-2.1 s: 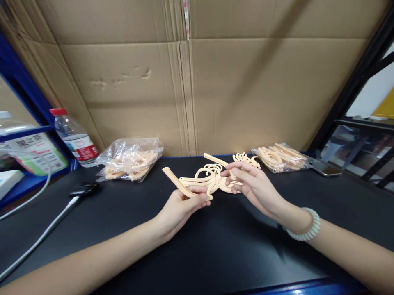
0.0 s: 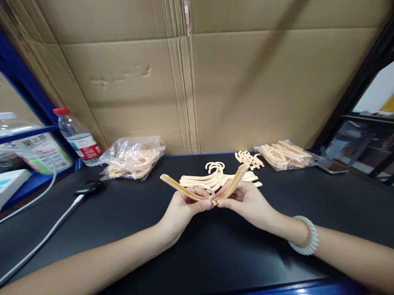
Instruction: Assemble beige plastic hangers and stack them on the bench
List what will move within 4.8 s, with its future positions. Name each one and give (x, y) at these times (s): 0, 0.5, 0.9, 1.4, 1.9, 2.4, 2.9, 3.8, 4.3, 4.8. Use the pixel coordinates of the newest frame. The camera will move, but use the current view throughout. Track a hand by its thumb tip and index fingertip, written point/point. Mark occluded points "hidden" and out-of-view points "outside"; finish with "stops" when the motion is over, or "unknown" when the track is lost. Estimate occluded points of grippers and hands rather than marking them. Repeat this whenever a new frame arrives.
beige plastic hanger with hook: (200, 197) (208, 195) (216, 178) (219, 188) (219, 193) (218, 189) (220, 187) (213, 178) (214, 174) (215, 175)
beige curved hanger arm: (233, 184) (234, 178) (237, 181) (237, 193) (236, 196) (231, 192) (230, 190) (226, 181) (226, 177) (226, 176)
left hand: (215, 205)/(209, 201) (214, 194)/(208, 193) (190, 179)/(187, 174) (189, 195)/(186, 198) (201, 202)/(205, 197) (206, 208)/(212, 187) (207, 211)/(216, 189) (203, 197)/(208, 176) (204, 194)/(207, 174) (204, 191)/(207, 175)
right hand: (216, 205)/(217, 199) (219, 196)/(219, 189) (250, 181)/(252, 178) (250, 191)/(254, 189) (249, 190)/(241, 188) (234, 190)/(228, 176) (232, 190)/(229, 176) (234, 181)/(223, 170) (233, 177)/(223, 167) (233, 176)/(224, 170)

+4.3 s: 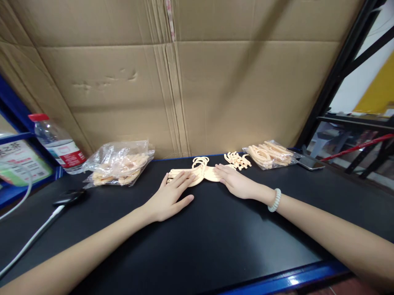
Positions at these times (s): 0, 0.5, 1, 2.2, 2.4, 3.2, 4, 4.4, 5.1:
beige plastic hanger with hook: (203, 177) (204, 177) (204, 179) (202, 180) (202, 180) (202, 179) (202, 174) (202, 172) (195, 167)
beige curved hanger arm: (215, 179) (215, 178) (216, 180) (220, 180) (220, 180) (220, 180) (222, 188) (221, 183) (217, 175)
beige notched hanger end piece: hidden hidden hidden hidden hidden (243, 151) (233, 146) (228, 152) (243, 152)
left hand: (193, 197)/(196, 177) (193, 194)/(196, 178) (185, 189)/(190, 185) (182, 190)/(189, 186) (181, 190)/(188, 186) (184, 190)/(189, 188) (183, 186)/(187, 187) (183, 186)/(185, 184) (181, 182)/(187, 179)
right hand: (222, 179)/(213, 169) (221, 177)/(213, 172) (220, 179)/(213, 172) (239, 156)/(233, 155) (240, 160)/(228, 157) (243, 149)/(237, 150) (241, 151)/(244, 145) (237, 156)/(240, 149) (232, 165)/(236, 163)

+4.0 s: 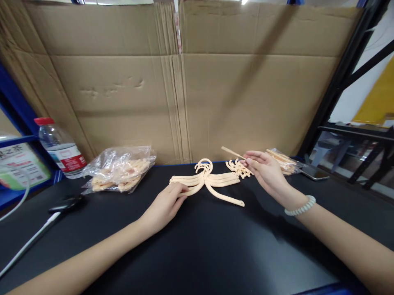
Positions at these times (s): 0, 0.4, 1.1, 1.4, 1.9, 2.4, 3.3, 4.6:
beige plastic hanger with hook: (205, 182) (205, 180) (198, 175) (200, 180) (200, 182) (202, 184) (199, 180) (207, 201)
beige curved hanger arm: (225, 197) (224, 192) (220, 184) (220, 187) (219, 187) (220, 190) (218, 186) (230, 204)
beige notched hanger end piece: (236, 154) (231, 160) (246, 161) (245, 163) (243, 172) (241, 174) (243, 169) (261, 195)
left hand: (185, 195)/(188, 196) (184, 194)/(187, 193) (183, 190)/(189, 187) (183, 191)/(188, 191) (182, 191)/(188, 191) (181, 193)/(187, 192) (181, 191)/(186, 192) (182, 211)/(188, 213)
right hand: (245, 160)/(248, 154) (241, 164)/(243, 157) (236, 173)/(240, 171) (237, 178)/(239, 174) (239, 185)/(242, 184) (238, 190)/(241, 185) (232, 186)/(236, 183) (263, 195)/(262, 194)

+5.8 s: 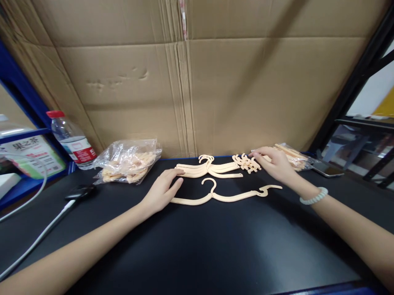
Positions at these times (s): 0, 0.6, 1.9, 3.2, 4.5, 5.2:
beige notched hanger end piece: (267, 189) (258, 189) (263, 189) stops
beige plastic hanger with hook: (208, 172) (208, 172) (208, 173) (207, 165) stops
beige notched hanger end piece: hidden hidden hidden (270, 147) (254, 146) (253, 160)
left hand: (182, 179)/(186, 174) (187, 199)/(189, 199) (176, 179)/(180, 174) (180, 173)/(174, 174) (181, 176)/(172, 176) (182, 177)/(173, 177)
right hand: (253, 154)/(249, 158) (251, 194)/(253, 193) (254, 169)/(249, 168) (271, 141)/(269, 144) (248, 161)/(251, 162) (245, 169)/(250, 170)

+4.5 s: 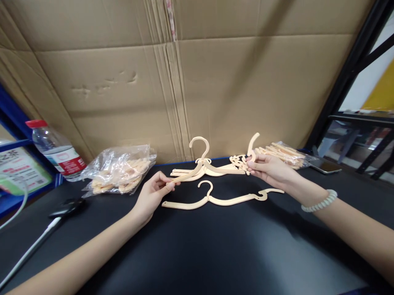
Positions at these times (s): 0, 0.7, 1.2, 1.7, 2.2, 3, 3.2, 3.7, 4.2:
beige plastic hanger with hook: (203, 170) (204, 170) (205, 171) (206, 170) (201, 171) (202, 192) (209, 199) stops
beige notched hanger end piece: (252, 147) (251, 162) (251, 161) (253, 158) (253, 158) (261, 177) (268, 193) (266, 195) (257, 190)
left hand: (177, 184)/(168, 185) (178, 185)/(168, 186) (179, 185)/(169, 186) (179, 186)/(169, 186) (181, 188)/(177, 186) (174, 202)/(169, 210) (180, 214)/(175, 222) (179, 212)/(176, 222) (183, 211)/(183, 216)
right hand: (246, 164)/(250, 164) (244, 172)/(248, 173) (243, 174)/(248, 172) (240, 171)/(248, 171) (237, 169)/(245, 169) (262, 175)/(260, 173) (272, 193)/(272, 192) (270, 196)/(269, 192) (243, 202)/(244, 199)

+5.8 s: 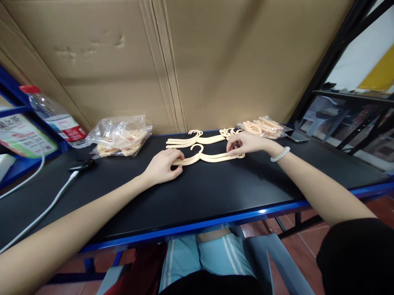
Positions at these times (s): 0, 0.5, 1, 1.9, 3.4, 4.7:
beige plastic hanger with hook: (197, 141) (197, 141) (197, 141) (197, 141) (195, 141) (199, 132)
beige notched hanger end piece: hidden hidden hidden hidden (234, 135) (225, 114)
left hand: (180, 165)/(182, 162) (179, 164)/(181, 162) (176, 164)/(180, 161) (173, 155)/(176, 154) (167, 149)/(171, 144) (174, 147)/(165, 149)
right hand: (229, 155)/(229, 154) (226, 159)/(223, 151) (228, 161)/(225, 155) (232, 122)/(242, 133) (236, 135)/(231, 139) (233, 113)/(230, 117)

